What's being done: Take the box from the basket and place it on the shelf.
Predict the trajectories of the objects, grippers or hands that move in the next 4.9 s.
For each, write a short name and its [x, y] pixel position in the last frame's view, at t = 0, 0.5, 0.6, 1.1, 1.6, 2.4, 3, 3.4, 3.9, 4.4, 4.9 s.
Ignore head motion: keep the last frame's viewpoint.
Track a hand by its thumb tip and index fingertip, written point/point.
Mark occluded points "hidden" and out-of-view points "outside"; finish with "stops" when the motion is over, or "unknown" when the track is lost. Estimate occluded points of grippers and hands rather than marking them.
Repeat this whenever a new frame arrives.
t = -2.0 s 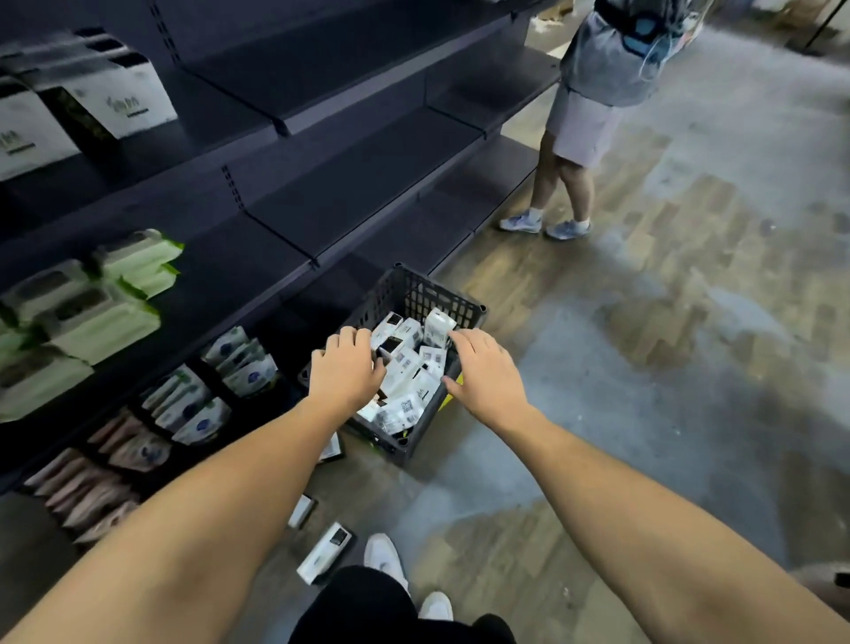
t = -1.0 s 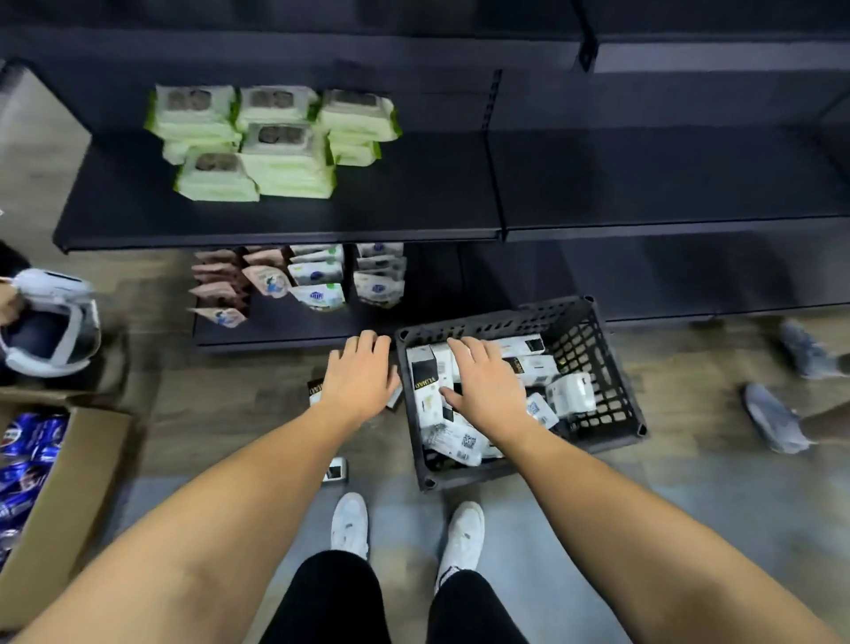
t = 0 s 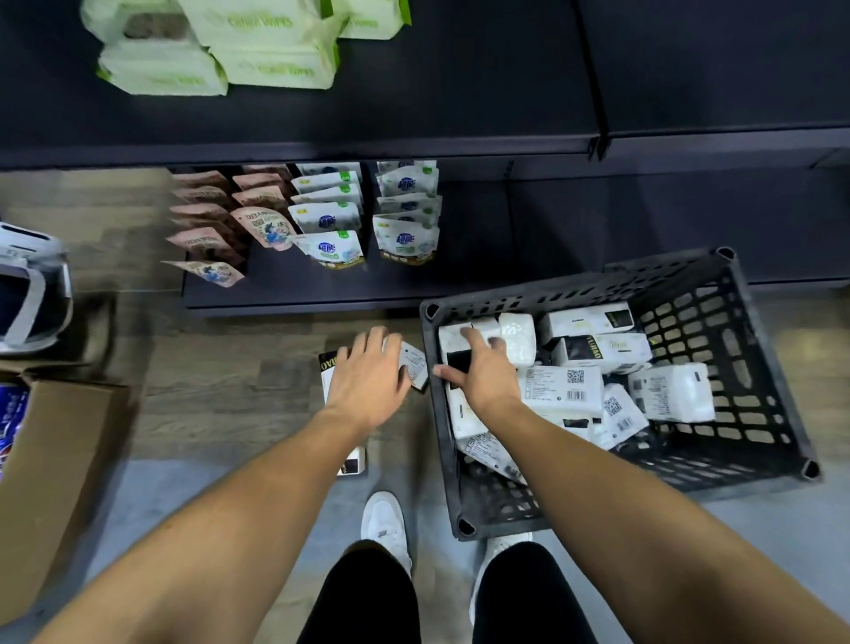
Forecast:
white and black tissue box: [461, 374] [471, 360] [465, 349] [454, 282] [344, 315] [244, 280] [265, 161] outside hidden hidden outside
left hand: [404, 368]/[393, 343] [395, 384]/[388, 348] [391, 388]/[385, 346] [328, 345]/[300, 278] [65, 430]/[24, 328] outside outside outside unknown
right hand: [437, 364]/[465, 331] [453, 356]/[474, 318] [448, 351]/[471, 305] [436, 316]/[471, 222] [220, 369]/[253, 232] outside outside unknown

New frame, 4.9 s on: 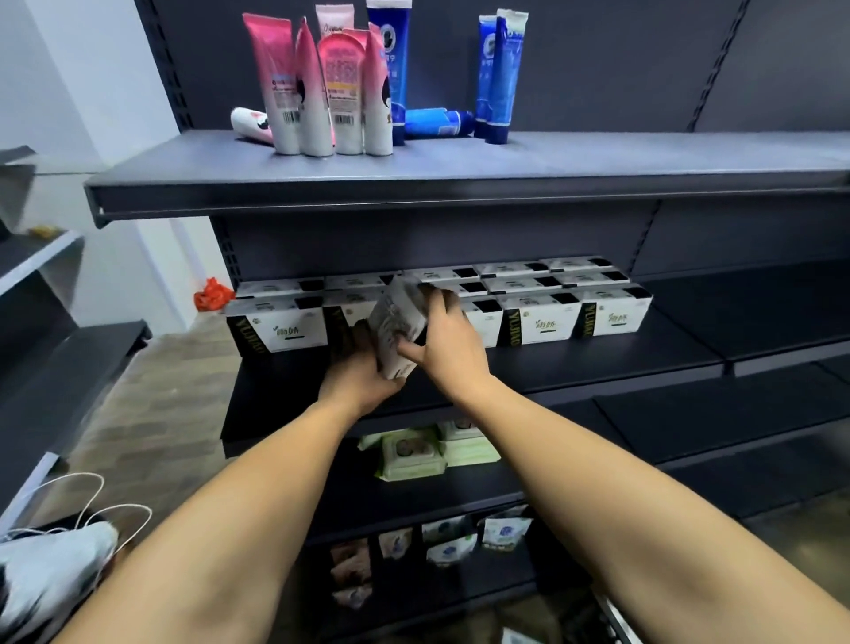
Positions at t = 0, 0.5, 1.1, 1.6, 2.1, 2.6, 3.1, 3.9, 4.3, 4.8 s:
white and black tissue box: [398, 327] [379, 347] [387, 342] [397, 320] [383, 349] [359, 373] [346, 358] [362, 329] [381, 347] [381, 347]
left hand: [406, 380]/[373, 335] [373, 395]/[370, 332] [382, 378]/[369, 321] [395, 356]/[344, 313] [376, 369]/[363, 318] [325, 404]/[312, 360] [310, 378]/[290, 352] [320, 364]/[309, 341] [341, 373]/[321, 337] [491, 459]/[490, 419]
right hand: [396, 341]/[424, 293] [403, 381]/[405, 325] [422, 369]/[413, 312] [407, 325]/[427, 324] [413, 365]/[401, 287] [379, 390]/[375, 345] [366, 376]/[341, 333] [378, 341]/[350, 303] [374, 346]/[386, 295] [516, 471]/[548, 425]

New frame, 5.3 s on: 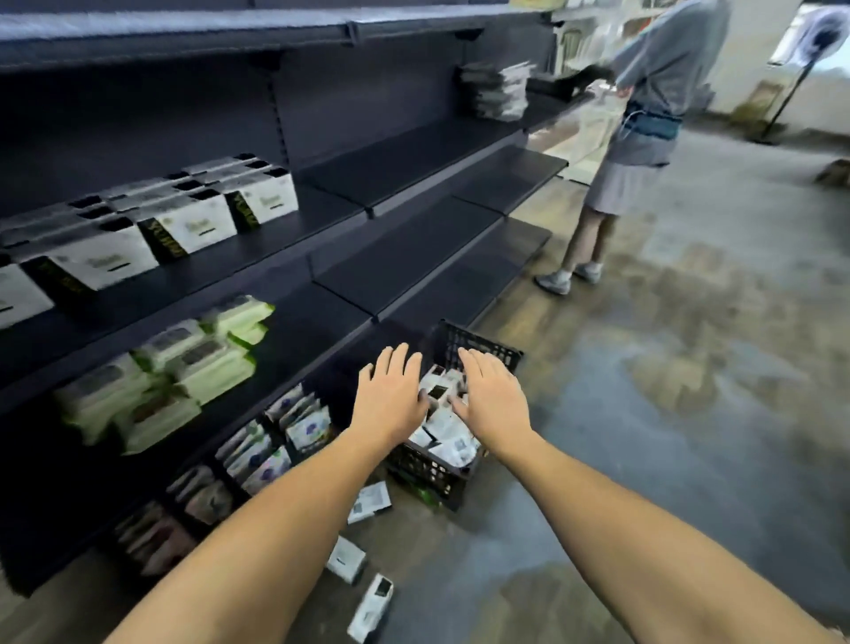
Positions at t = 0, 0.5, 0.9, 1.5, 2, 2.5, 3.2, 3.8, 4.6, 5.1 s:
white and black tissue box: [454, 449] [454, 449] [454, 449] [454, 449] [454, 449] [454, 449] [443, 454] [434, 410] [406, 390] [330, 456]
left hand: [424, 387]/[415, 348] [533, 425]/[521, 397] [480, 383]/[468, 369] [426, 364]/[404, 350] [436, 391]/[409, 385] [421, 418]/[401, 416] [412, 466]/[394, 464] [420, 435]/[401, 434] [409, 420]/[381, 422] [328, 503]/[288, 501]
right hand: [450, 408]/[466, 359] [578, 447]/[593, 402] [531, 388]/[537, 349] [478, 352]/[470, 319] [477, 359]/[457, 328] [451, 405]/[431, 376] [448, 457]/[434, 435] [451, 414]/[433, 395] [423, 393]/[400, 374] [354, 457]/[327, 432]

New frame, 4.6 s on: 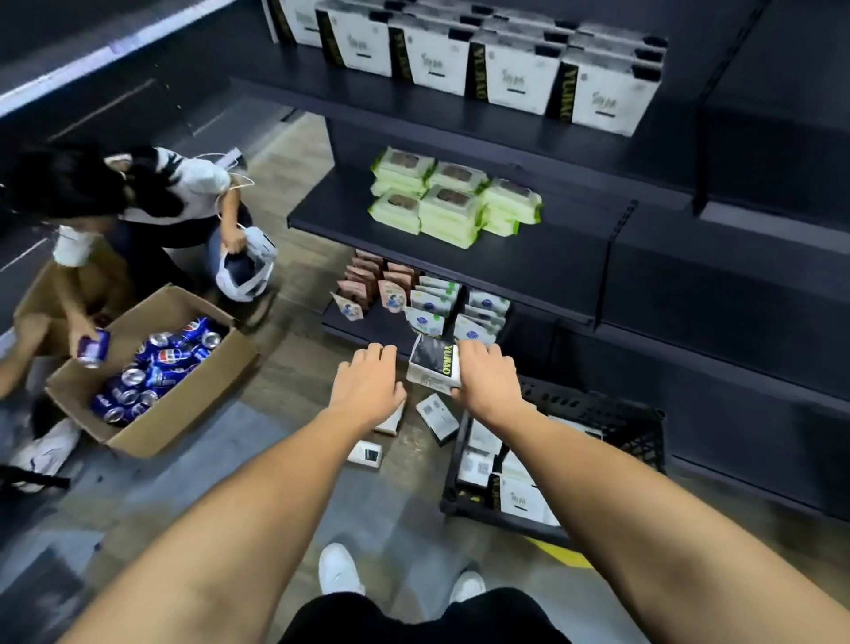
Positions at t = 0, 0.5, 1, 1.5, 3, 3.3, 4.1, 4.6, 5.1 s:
white and black tissue box: [437, 364] [333, 313] [340, 266] [382, 196] [395, 67] [402, 65] [397, 68] [397, 76] [321, 39]
left hand: [401, 379]/[392, 351] [296, 329]/[292, 299] [300, 271]/[303, 245] [350, 204]/[355, 179] [363, 85]/[385, 26] [375, 84]/[395, 18] [367, 76]/[367, 16] [360, 85]/[349, 48] [289, 68]/[269, 26]
right hand: [451, 389]/[462, 355] [347, 339]/[361, 304] [353, 291]/[366, 261] [392, 221]/[410, 193] [394, 105]/[428, 52] [399, 111]/[429, 41] [404, 78]/[415, 33] [404, 85]/[411, 32] [328, 50]/outside

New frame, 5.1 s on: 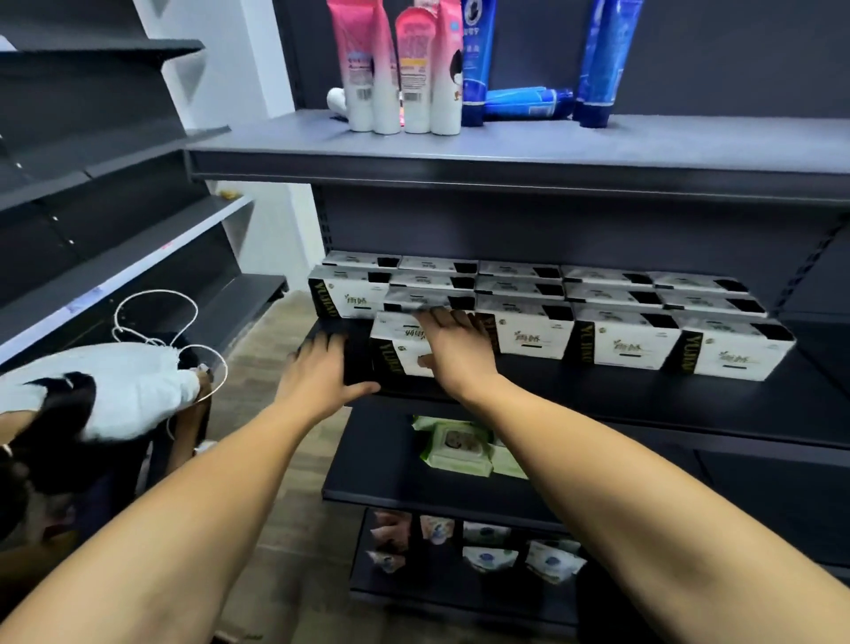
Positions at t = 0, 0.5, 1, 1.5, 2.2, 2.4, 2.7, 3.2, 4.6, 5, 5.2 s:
white and black tissue box: [412, 345] [322, 335] [331, 320] [340, 312] [347, 313] stops
left hand: [379, 385]/[341, 337] [300, 360]/[268, 316] [303, 345]/[277, 307] [313, 343]/[291, 306] [334, 357]/[326, 333] [382, 366]/[376, 333] [479, 409]/[477, 365] outside outside outside outside
right hand: [425, 358]/[418, 307] [330, 343]/[322, 299] [335, 319]/[326, 281] [345, 313]/[334, 281] [357, 327]/[366, 281] [407, 363]/[426, 326] [500, 432]/[530, 393] outside outside outside outside

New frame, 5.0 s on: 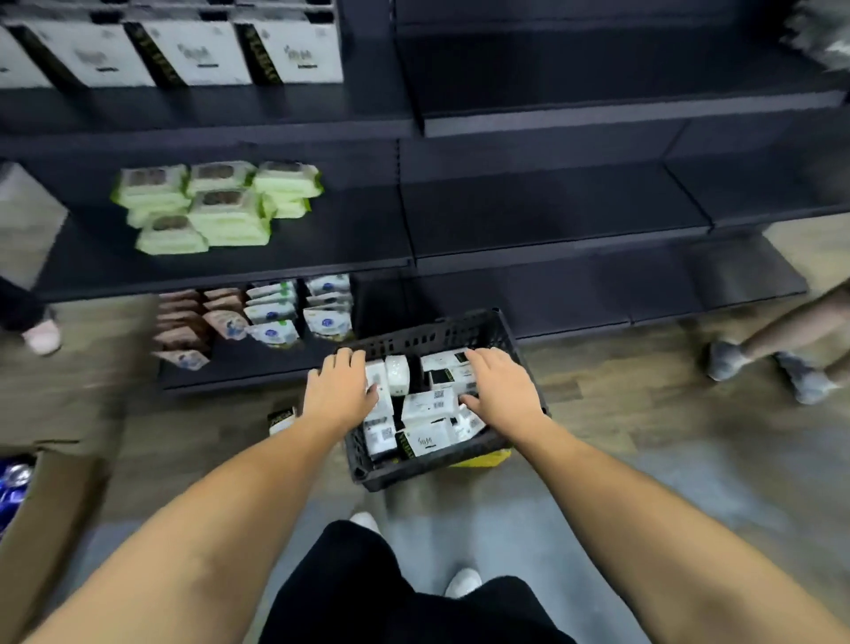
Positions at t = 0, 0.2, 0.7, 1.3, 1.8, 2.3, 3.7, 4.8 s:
white tissue box with printed label: [429, 405] [429, 405] [429, 405] [429, 405] [427, 413] [431, 390] [329, 276] [265, 198]
left hand: [375, 381]/[360, 356] [373, 381]/[356, 357] [395, 387]/[383, 366] [409, 413]/[397, 395] [405, 413]/[399, 396] [394, 398]/[387, 376] [272, 324]/[259, 291] [147, 233]/[151, 189]
right hand: [457, 391]/[468, 345] [450, 376]/[458, 331] [440, 386]/[444, 351] [425, 413]/[424, 384] [427, 418]/[426, 391] [425, 401]/[429, 356] [339, 316]/[327, 247] [241, 243]/[234, 156]

